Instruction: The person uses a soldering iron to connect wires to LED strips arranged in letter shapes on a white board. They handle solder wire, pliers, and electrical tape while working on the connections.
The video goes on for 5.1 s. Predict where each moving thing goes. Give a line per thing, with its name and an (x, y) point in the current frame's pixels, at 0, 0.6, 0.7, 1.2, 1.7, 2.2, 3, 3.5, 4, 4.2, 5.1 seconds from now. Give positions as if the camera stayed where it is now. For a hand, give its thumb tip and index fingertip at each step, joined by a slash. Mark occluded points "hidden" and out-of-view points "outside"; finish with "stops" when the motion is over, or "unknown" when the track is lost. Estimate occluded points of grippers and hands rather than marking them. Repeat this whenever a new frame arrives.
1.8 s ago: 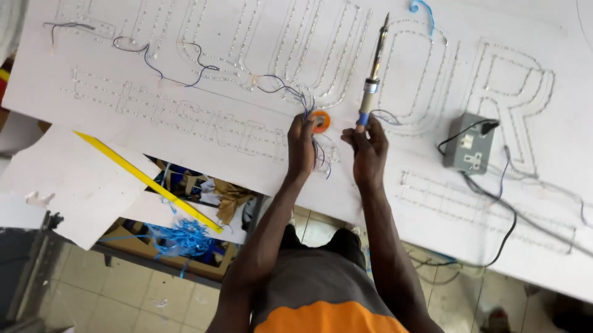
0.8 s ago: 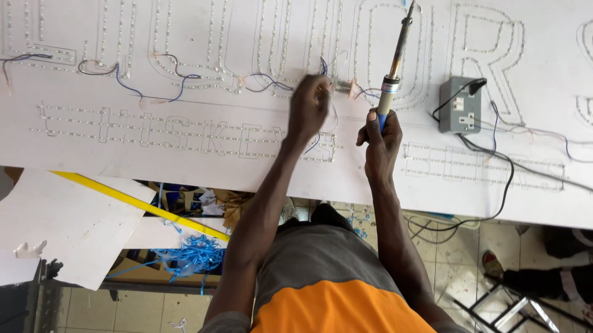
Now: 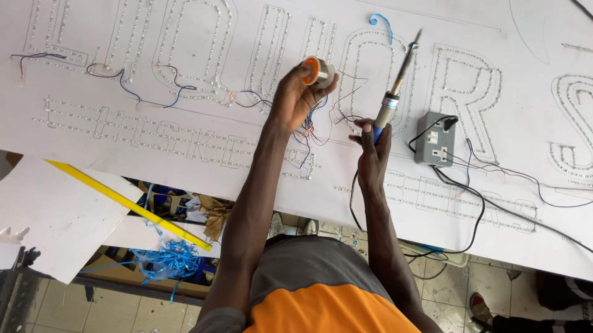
blue and grey soldering iron: (390, 101) (380, 71) (399, 66) (347, 73) (346, 81) (332, 87) (307, 87) (246, 94) (241, 112) (257, 108) (241, 86)
orange spool of solder wire: (317, 72) (217, 51) (207, 59) (271, 124) stops
left hand: (311, 68)/(323, 64) (210, 53)/(213, 42) (197, 58)/(206, 56) (276, 126)/(262, 105) (296, 149)/(302, 138) (264, 140)/(271, 138) (260, 140)/(262, 139) (221, 143)/(224, 141) (255, 138)/(257, 136) (267, 136)/(269, 132) (250, 104)/(248, 101)
right hand: (368, 125)/(366, 124) (352, 104)/(360, 104) (362, 98)/(372, 97) (320, 104)/(327, 101) (315, 101)/(321, 101) (303, 114)/(310, 113) (267, 131)/(287, 120) (259, 126)/(264, 101) (247, 142)/(256, 135) (256, 152)/(262, 128) (258, 150)/(265, 152)

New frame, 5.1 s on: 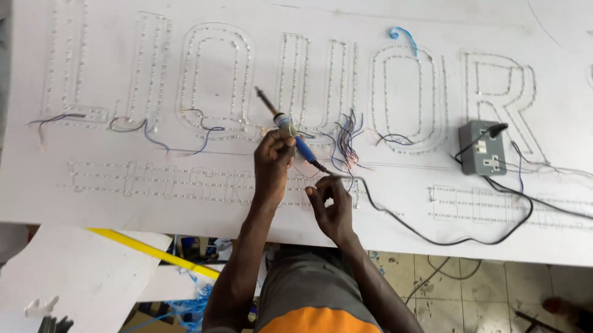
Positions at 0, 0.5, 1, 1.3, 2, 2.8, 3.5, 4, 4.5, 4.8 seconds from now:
blue and grey soldering iron: (283, 121) (286, 147) (317, 152) (345, 155) (383, 164) (309, 168) (386, 170) (307, 166) (345, 175) (376, 185)
left hand: (294, 139)/(291, 136) (295, 171)/(294, 169) (263, 176)/(264, 174) (168, 158)/(167, 157) (280, 194)/(278, 193) (275, 193)/(282, 195) (264, 162)/(271, 161) (257, 189)/(253, 190) (259, 188)/(257, 187) (274, 189)/(269, 191)
right hand: (310, 188)/(316, 189) (292, 204)/(315, 173) (317, 201)/(337, 175) (353, 205)/(364, 178) (388, 206)/(389, 193) (302, 199)/(295, 201) (366, 201)/(370, 187) (313, 197)/(321, 175) (365, 202)/(366, 189) (405, 217)/(392, 197)

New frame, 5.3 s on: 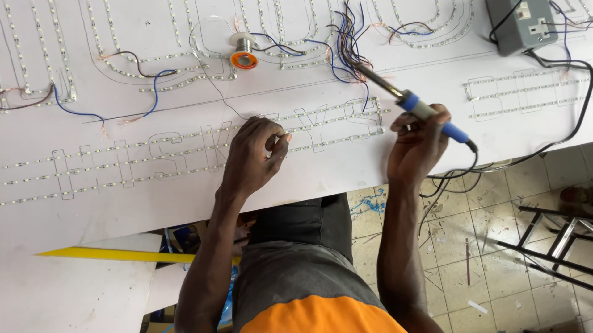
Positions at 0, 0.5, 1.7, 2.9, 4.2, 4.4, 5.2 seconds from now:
blue and grey soldering iron: (409, 101) (401, 117) (412, 154) (412, 155) (414, 155) (416, 156) (432, 150)
left hand: (287, 135)/(283, 141) (326, 141)/(322, 141) (329, 139)/(325, 144) (332, 138)/(326, 144) (333, 140)/(328, 143) (334, 140)/(328, 143) (293, 134)/(292, 133)
right hand: (448, 118)/(432, 106) (424, 133)/(425, 124) (458, 156)/(442, 159) (458, 158)/(441, 161) (462, 156)/(440, 158) (464, 158)/(444, 158) (472, 161)/(453, 155)

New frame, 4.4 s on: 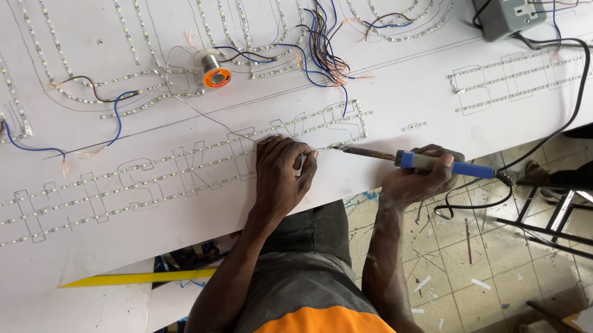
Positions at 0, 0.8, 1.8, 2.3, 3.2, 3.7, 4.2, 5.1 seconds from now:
blue and grey soldering iron: (405, 159) (421, 152) (437, 145) (404, 162) (398, 161) (398, 160) (401, 160) (408, 157)
short blue wire: hidden hidden (300, 96) (295, 112) stops
left hand: (317, 152)/(310, 156) (272, 149)/(271, 149) (322, 133)/(323, 137) (319, 150)/(323, 146) stops
right hand: (455, 159)/(434, 159) (464, 163)/(444, 157) (473, 165)/(453, 150) (450, 166)/(432, 163) (445, 162)/(426, 159) (446, 161)/(426, 160) (447, 163)/(428, 160) (453, 163)/(433, 158)

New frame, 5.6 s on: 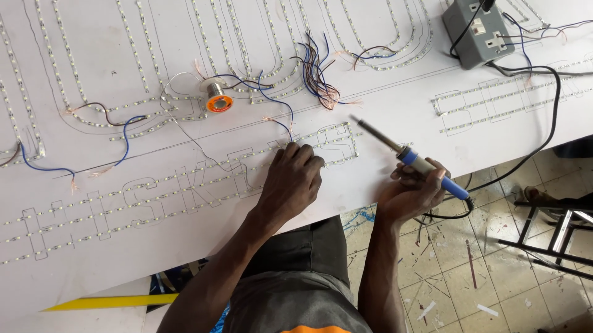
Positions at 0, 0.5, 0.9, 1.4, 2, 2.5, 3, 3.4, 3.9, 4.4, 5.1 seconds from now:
blue and grey soldering iron: (408, 156) (421, 149) (410, 138) (405, 115) (400, 142) (408, 149) (402, 170) (397, 184) (395, 181) (394, 180) (401, 180)
bunch of short blue and brown wires: (316, 73) (316, 73) (316, 73) (306, 56) (296, 62) stops
short brown wire: hidden hidden hidden (310, 14) outside (284, 135) (275, 145) (282, 144) stops
left hand: (315, 170)/(321, 165) (309, 160)/(311, 157) (313, 73)/(295, 79) (308, 23)/(307, 30) outside (322, 173)/(328, 171) (313, 172)/(318, 173) stops
right hand: (440, 172)/(424, 164) (452, 171)/(435, 157) (442, 159)/(426, 146) (439, 134)/(423, 124) (428, 163)/(417, 154) (439, 174)/(430, 160) (445, 180)/(433, 174) (439, 185)/(428, 183) (433, 181)/(423, 181) (435, 180)/(424, 181) (443, 182)/(426, 182)

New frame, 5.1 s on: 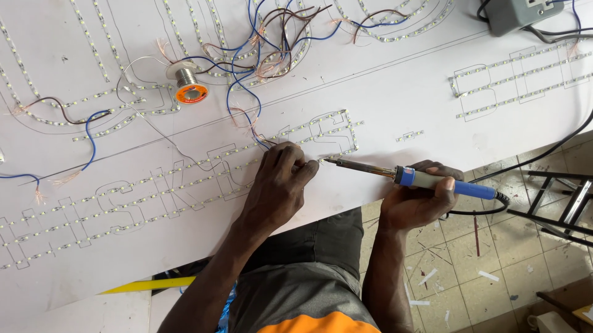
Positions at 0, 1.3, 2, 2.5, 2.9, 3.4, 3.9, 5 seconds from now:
blue and grey soldering iron: (405, 176) (420, 159) (438, 131) (426, 130) (426, 131) (424, 129) (421, 130) (397, 167)
short blue wire: (257, 138) (257, 138) (257, 138) (257, 138) (257, 138) (230, 141) (169, 136) (239, 154)
short brown wire: (266, 140) (265, 141) (268, 142) (266, 147) (289, 157) (290, 148) stops
left hand: (301, 166)/(313, 169) (300, 169)/(312, 168) (298, 168)/(312, 168) (301, 173)/(316, 163) (292, 168)/(291, 165) (293, 151)/(291, 144) (225, 157)/(234, 149) (307, 161)/(308, 159)
right hand: (453, 180)/(434, 178) (468, 166)/(446, 159) (477, 155)/(461, 140) (471, 150)/(454, 135) (470, 151)/(454, 136) (467, 150)/(450, 135) (469, 149)/(451, 134) (447, 163)/(430, 163)

